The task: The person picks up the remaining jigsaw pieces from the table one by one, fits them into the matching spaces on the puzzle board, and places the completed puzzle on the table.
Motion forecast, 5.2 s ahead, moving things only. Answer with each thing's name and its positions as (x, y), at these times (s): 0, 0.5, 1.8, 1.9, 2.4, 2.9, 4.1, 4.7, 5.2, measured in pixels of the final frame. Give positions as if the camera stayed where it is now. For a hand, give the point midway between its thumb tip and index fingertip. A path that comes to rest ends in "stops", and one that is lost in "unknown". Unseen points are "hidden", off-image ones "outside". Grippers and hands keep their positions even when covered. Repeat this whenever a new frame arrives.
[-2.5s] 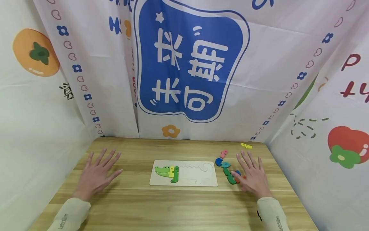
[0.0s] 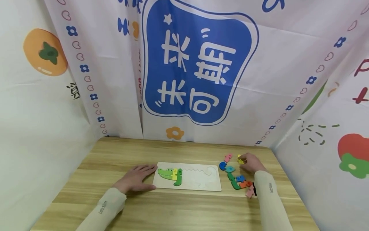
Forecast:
yellow puzzle piece: (240, 159) (238, 160) (222, 152) (221, 152) (216, 156) (198, 165) (184, 174) stops
right hand: (234, 162) (232, 159) (216, 152) (216, 152) (210, 156) (192, 165) (178, 175) stops

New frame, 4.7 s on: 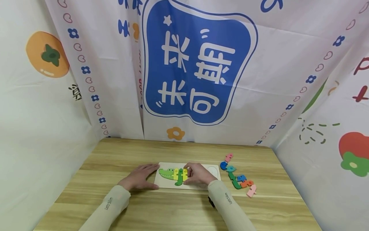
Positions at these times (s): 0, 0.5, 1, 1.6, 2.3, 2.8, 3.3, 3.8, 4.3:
orange puzzle piece: (247, 184) (247, 184) (247, 184) (247, 183) (247, 182) (245, 180) (241, 173) (233, 165) (229, 162)
right hand: (179, 175) (179, 175) (187, 173) (217, 170) (236, 179) (238, 179) (235, 170) (228, 162) (223, 155)

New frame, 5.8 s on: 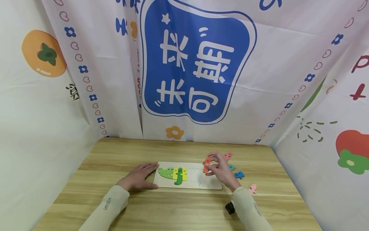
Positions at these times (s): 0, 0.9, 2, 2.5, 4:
orange puzzle piece: (206, 166) (190, 172) stops
right hand: (201, 159) (184, 168) (182, 171) (182, 172) (241, 183)

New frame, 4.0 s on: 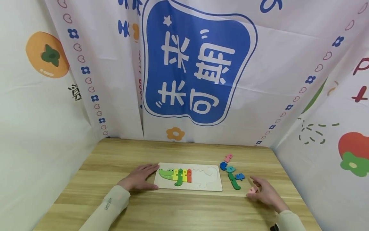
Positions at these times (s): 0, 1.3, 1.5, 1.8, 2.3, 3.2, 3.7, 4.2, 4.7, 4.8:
light pink puzzle piece: (253, 191) (246, 181) (241, 176) (237, 174) (231, 173) (216, 172) (198, 174) (194, 176) stops
right hand: (242, 184) (236, 176) (235, 174) (231, 174) (226, 172) (210, 171) (193, 174) (188, 175) stops

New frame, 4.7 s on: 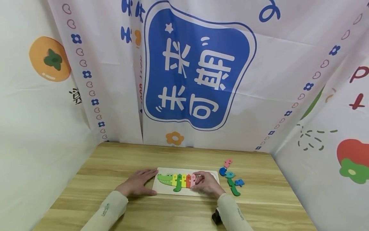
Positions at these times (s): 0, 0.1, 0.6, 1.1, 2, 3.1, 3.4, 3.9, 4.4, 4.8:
darker pink puzzle piece: (228, 164) (228, 164) (228, 164) (228, 164) (228, 164) (230, 163) (224, 163) (211, 170) (203, 173) (198, 176)
right hand: (188, 181) (187, 181) (187, 181) (187, 182) (193, 174) (223, 162) (218, 162) (204, 170) (196, 172) (192, 175)

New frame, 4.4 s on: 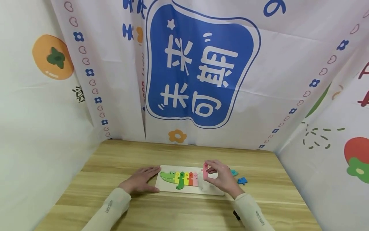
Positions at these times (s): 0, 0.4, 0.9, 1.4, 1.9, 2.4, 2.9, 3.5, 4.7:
darker pink puzzle piece: (205, 171) (201, 174) (200, 179) stops
right hand: (198, 170) (195, 173) (194, 178) (193, 179) (194, 179) (193, 180) (193, 181) (202, 178) (228, 181)

